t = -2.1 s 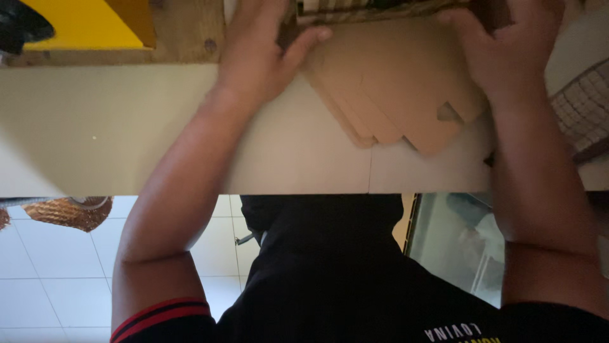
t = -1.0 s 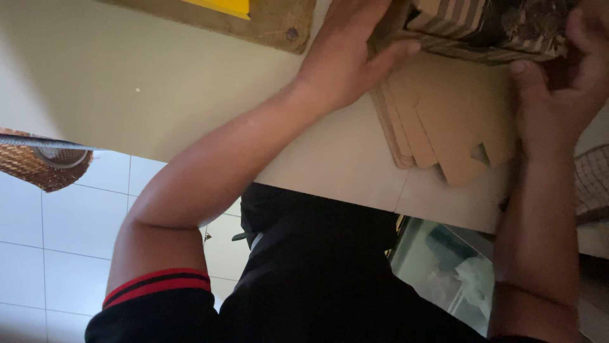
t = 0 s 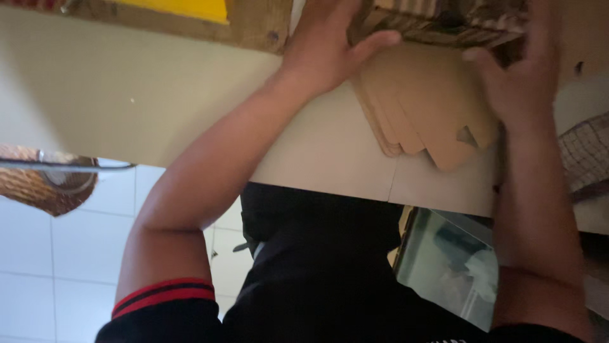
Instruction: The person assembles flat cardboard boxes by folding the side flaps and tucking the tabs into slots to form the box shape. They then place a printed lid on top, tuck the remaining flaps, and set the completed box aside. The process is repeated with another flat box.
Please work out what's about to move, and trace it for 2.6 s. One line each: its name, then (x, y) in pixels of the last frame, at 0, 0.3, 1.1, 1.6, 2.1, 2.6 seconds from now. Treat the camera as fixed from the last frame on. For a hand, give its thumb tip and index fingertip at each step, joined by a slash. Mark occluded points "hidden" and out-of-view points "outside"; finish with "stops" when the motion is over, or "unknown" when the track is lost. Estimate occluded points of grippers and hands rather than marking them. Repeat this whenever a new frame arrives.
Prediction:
printed plaid cardboard box: (445, 19) (454, 15) outside (445, 24) (480, 2) outside
left hand: (392, 36)/outside (376, 22)/outside outside (341, 70)/(347, 55) (388, 59)/outside (363, 20)/outside
right hand: (472, 46)/outside (474, 56)/outside (461, 77)/outside (478, 86)/(472, 65) (566, 17)/outside (489, 35)/outside

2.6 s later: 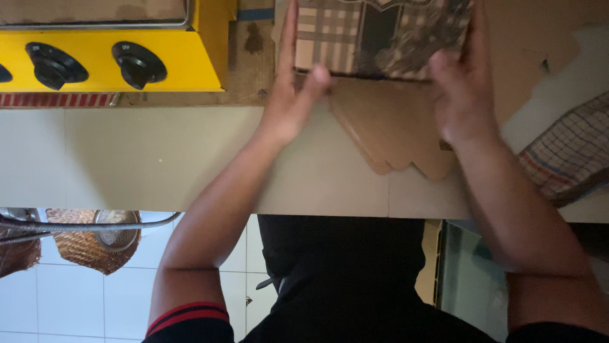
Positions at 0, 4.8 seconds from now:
right hand: (435, 63)/(468, 4) outside

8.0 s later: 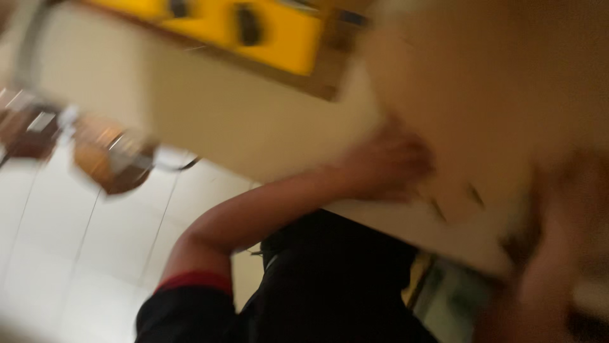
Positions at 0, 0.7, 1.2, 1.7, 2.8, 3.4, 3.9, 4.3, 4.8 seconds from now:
brown cardboard box blank: (485, 95) (481, 138) (499, 164) (447, 159) (443, 157) (427, 165) (421, 175) (417, 172) (413, 167)
left hand: (404, 200)/(429, 172) (395, 200)/(421, 201) (371, 199)/(375, 170) (361, 155)/(373, 129) (418, 83)/(426, 42) (325, 135)/(317, 109) (331, 188)/(333, 165) (345, 183)/(335, 162) (358, 205)/(354, 173)
right hand: (549, 164)/(594, 152) (589, 160)/outside (556, 215)/(574, 182) (549, 219)/(534, 182) (540, 150)/(564, 129) (532, 234)/(547, 230) (469, 246)/(481, 231) (460, 233)/(480, 221) (428, 236)/(453, 223)

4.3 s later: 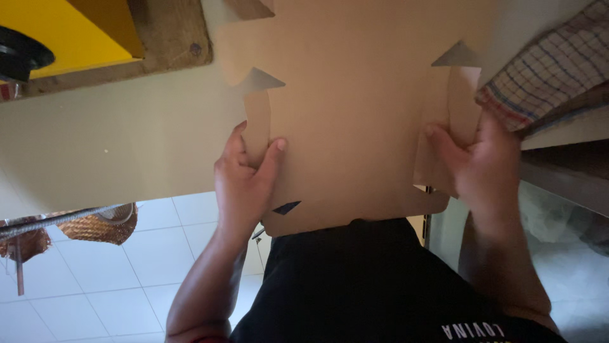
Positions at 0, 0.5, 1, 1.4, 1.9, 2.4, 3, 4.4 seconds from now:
brown cardboard box blank: (357, 76) (350, 72) (351, 68) (348, 68) (356, 77) (359, 103) (355, 107) (340, 94)
left hand: (279, 142)/(259, 120) (307, 157)/(283, 124) (205, 93)/(197, 80) (254, 60)/(223, 28) (324, 88)/(306, 26) (271, 224)/(266, 219) (298, 214)/(283, 193) (307, 209)/(271, 162)
right hand: (430, 125)/(449, 97) (397, 147)/(418, 116) (509, 60)/(512, 50) (440, 23)/(452, 6) (394, 61)/(421, 27) (471, 210)/(460, 185) (424, 189)/(422, 171) (408, 181)/(422, 156)

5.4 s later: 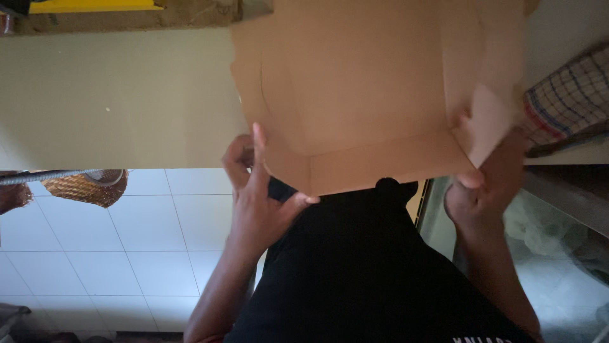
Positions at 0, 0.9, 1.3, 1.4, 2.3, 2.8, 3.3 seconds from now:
brown cardboard box blank: (371, 62) (366, 37) (378, 28) (377, 22) (352, 79) (362, 86) (361, 90)
left hand: (317, 199)/(254, 128) (310, 149)/(283, 129) (315, 115)/(291, 97) (315, 110)/(289, 91) (318, 239)/(282, 159) (295, 202)/(288, 169) (302, 135)/(269, 82)
right hand: (471, 179)/(465, 129) (448, 127)/(455, 83) (463, 84)/(473, 73) (465, 81)/(477, 68) (423, 216)/(453, 164) (456, 183)/(443, 166) (450, 116)/(444, 89)

